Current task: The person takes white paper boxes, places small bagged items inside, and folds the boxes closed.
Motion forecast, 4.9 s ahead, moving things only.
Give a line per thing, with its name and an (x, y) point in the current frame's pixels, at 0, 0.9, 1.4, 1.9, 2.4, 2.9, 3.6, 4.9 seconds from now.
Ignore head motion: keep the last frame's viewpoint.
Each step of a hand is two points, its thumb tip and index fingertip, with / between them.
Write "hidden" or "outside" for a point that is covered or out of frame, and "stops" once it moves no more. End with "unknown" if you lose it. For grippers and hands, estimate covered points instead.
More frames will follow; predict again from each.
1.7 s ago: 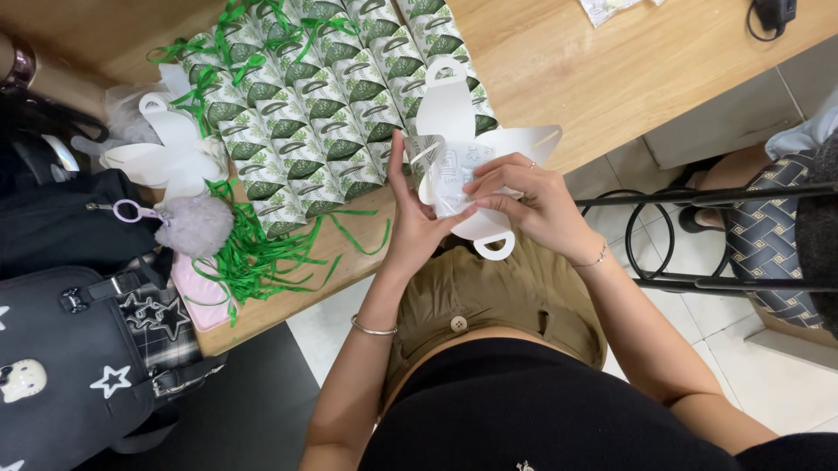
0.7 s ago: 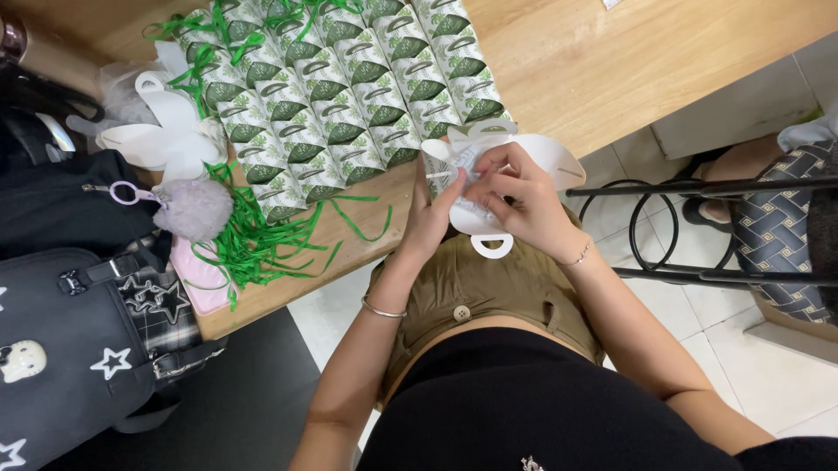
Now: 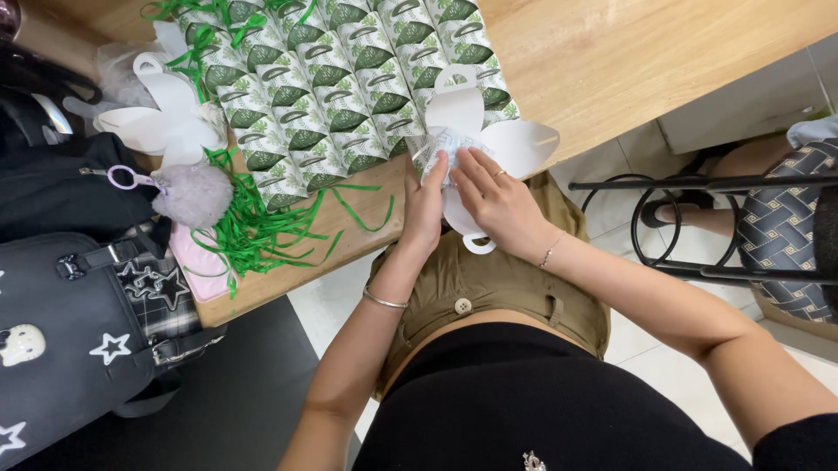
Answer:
small clear bag with blue item: (448, 150) (465, 154) (461, 149) (459, 158) (463, 155) (464, 158) (449, 153) (436, 149)
left hand: (441, 156)/(430, 138) (466, 171)/(460, 143) (457, 168)/(446, 138) (457, 175)/(433, 138) (456, 163)/(461, 145) (464, 171)/(457, 153) (451, 160)/(434, 130) (445, 164)/(465, 151)
right hand: (472, 198)/(459, 166) (496, 156)/(481, 158) (484, 161)/(494, 151) (472, 166)/(480, 144) (482, 147)/(477, 134) (477, 156)/(482, 134) (476, 251)/(471, 113) (471, 168)/(468, 149)

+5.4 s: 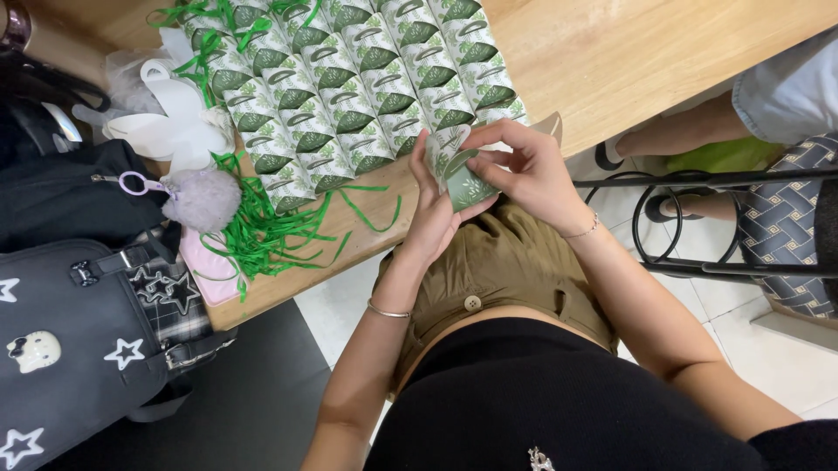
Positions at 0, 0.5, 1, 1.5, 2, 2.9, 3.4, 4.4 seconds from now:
white and green paper box: (463, 171) (465, 173) (470, 174) (478, 188) (481, 184) (480, 174) (467, 168) (468, 166)
left hand: (455, 169)/(428, 135) (471, 184)/(435, 144) (481, 189)/(439, 141) (468, 171)/(474, 151) (469, 172)/(464, 164) (472, 170)/(463, 165) (481, 201)/(441, 126) (447, 169)/(437, 138)
right hand: (476, 166)/(467, 147) (488, 163)/(483, 148) (486, 157)/(488, 148) (487, 168)/(491, 157) (489, 180)/(485, 159) (468, 209)/(470, 149) (479, 197)/(478, 124) (502, 165)/(497, 119)

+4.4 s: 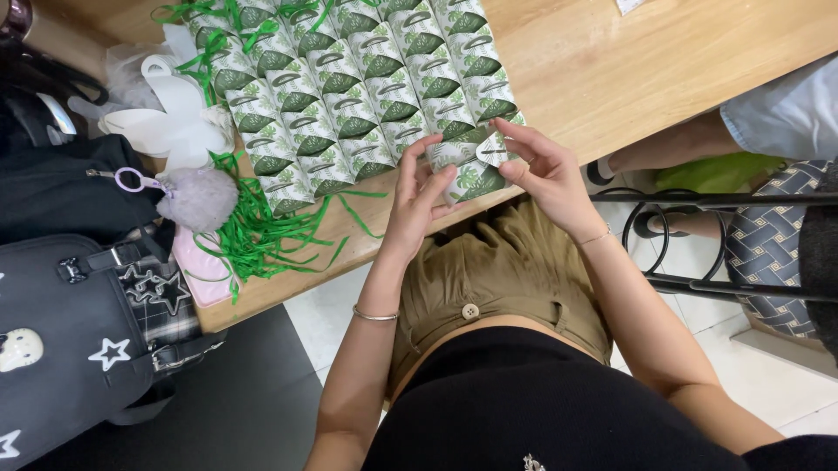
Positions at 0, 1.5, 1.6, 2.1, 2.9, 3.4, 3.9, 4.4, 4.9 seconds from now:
white and green paper box: (469, 167) (458, 183) (457, 184) (460, 203) (443, 205) (425, 190) (424, 179) stops
left hand: (449, 169)/(438, 138) (448, 177)/(437, 158) (453, 179)/(438, 159) (454, 189)/(438, 159) (439, 213)/(428, 213) (412, 231)/(393, 225) (360, 259)/(345, 261) (223, 121)/(197, 125) (212, 122)/(209, 130)
right hand: (503, 167)/(500, 122) (488, 187)/(476, 157) (485, 188)/(475, 158) (471, 203)/(465, 183) (450, 215)/(448, 211) (431, 196)/(422, 196) (419, 188)/(413, 183) stops

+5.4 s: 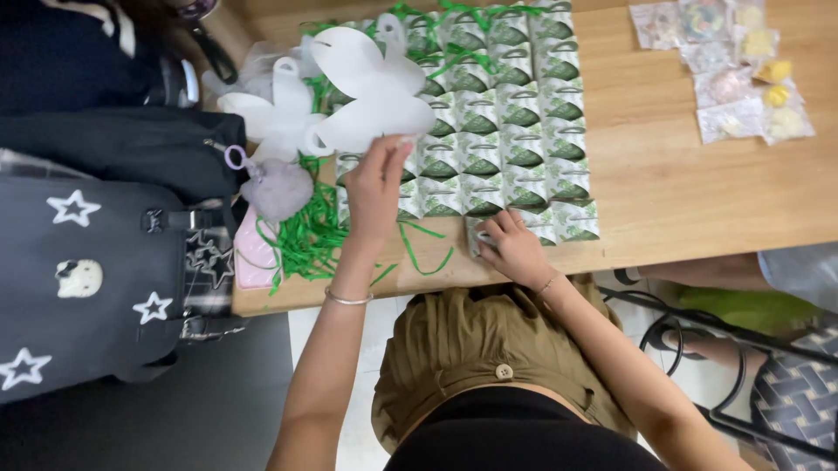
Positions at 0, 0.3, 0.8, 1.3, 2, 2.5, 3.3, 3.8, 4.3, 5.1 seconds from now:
white and green paper box: (376, 96) (501, 145) (495, 180) (501, 175) (501, 175) (501, 175) (501, 175) (501, 175) (501, 175) (500, 184)
small clear bag with pale yellow item: (729, 122) (729, 122) (729, 122) (729, 122) (688, 116) (684, 118) (563, 207) (546, 224) (526, 199) (509, 180)
left hand: (405, 147)/(403, 144) (493, 206)/(500, 196) (500, 232)/(493, 196) (495, 176)/(491, 159) (482, 180)/(482, 166) (557, 170)/(545, 147) (552, 196)/(550, 186) (532, 221)/(520, 213) (477, 164)/(441, 104) (497, 185)/(490, 169)
right hand: (481, 245)/(480, 230) (493, 251)/(492, 231) (565, 217)/(560, 206) (702, 153)/(708, 125) (678, 143)/(695, 107) (650, 150)/(689, 129) (573, 210)/(573, 200) (549, 232)/(554, 215) (521, 204)/(543, 185) (500, 193)/(512, 167)

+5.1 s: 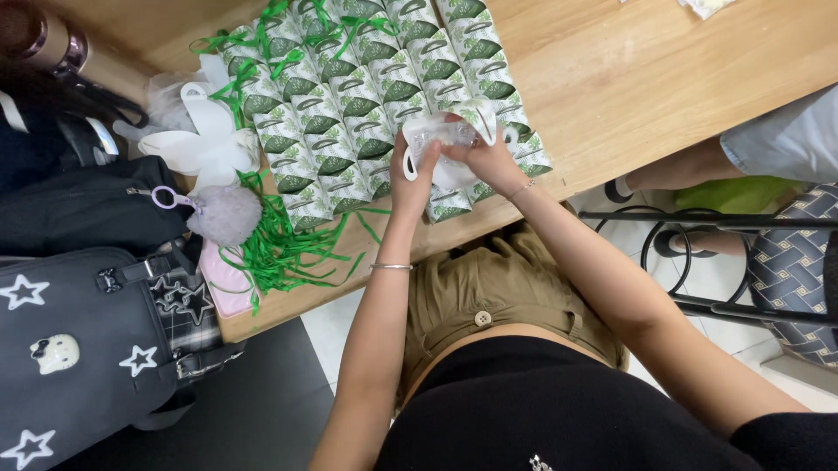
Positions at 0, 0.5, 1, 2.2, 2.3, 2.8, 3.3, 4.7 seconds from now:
white and green paper box: (445, 141) (441, 119) (436, 129) (479, 192) (482, 194) (486, 201) (488, 199) (470, 169)
left hand: (437, 143)/(427, 129) (423, 129)/(413, 119) (444, 145)/(388, 107) (458, 176)/(438, 123) (464, 180)/(451, 139) (458, 170)/(471, 165) (470, 178)/(463, 171) (456, 174)/(456, 146)
right hand: (443, 150)/(448, 120) (509, 126)/(525, 77) (473, 160)/(469, 102) (504, 169)/(504, 159) (505, 171)/(504, 161) (505, 180)/(504, 172) (513, 179)/(505, 164) (483, 185)/(475, 158)

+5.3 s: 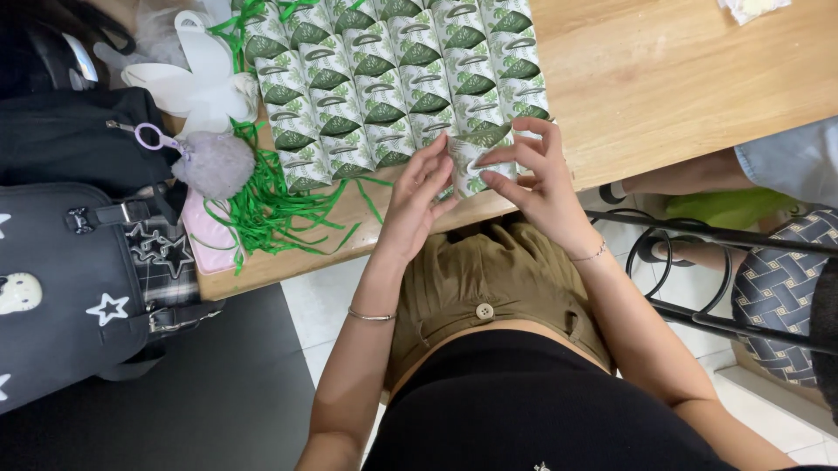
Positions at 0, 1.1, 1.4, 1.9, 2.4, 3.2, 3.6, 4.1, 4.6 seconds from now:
white and green paper box: (479, 160) (422, 197) (400, 207) (399, 189) (403, 187) (404, 181) (430, 186) stops
white and green paper box: (206, 85) (206, 85) (206, 85) (206, 85) (206, 85) (197, 62) (404, 68) (500, 119) (490, 125)
bunch of green ribbons: (272, 212) (272, 212) (279, 213) (265, 215) (288, 224) stops
left hand: (446, 167)/(445, 138) (407, 212)/(408, 195) (377, 227)/(379, 219) (334, 228)/(330, 221) (278, 147)/(263, 140) (240, 75)/(230, 101) (436, 148)/(423, 147) (460, 178)/(426, 143) (419, 175)/(389, 160)
right hand: (486, 178)/(487, 160) (441, 186)/(441, 178) (412, 200)/(415, 193) (409, 188)/(406, 184) (415, 186)/(414, 180) (420, 192)/(416, 185) (475, 127)/(472, 135) (537, 129)/(529, 133) (530, 148)/(542, 130)

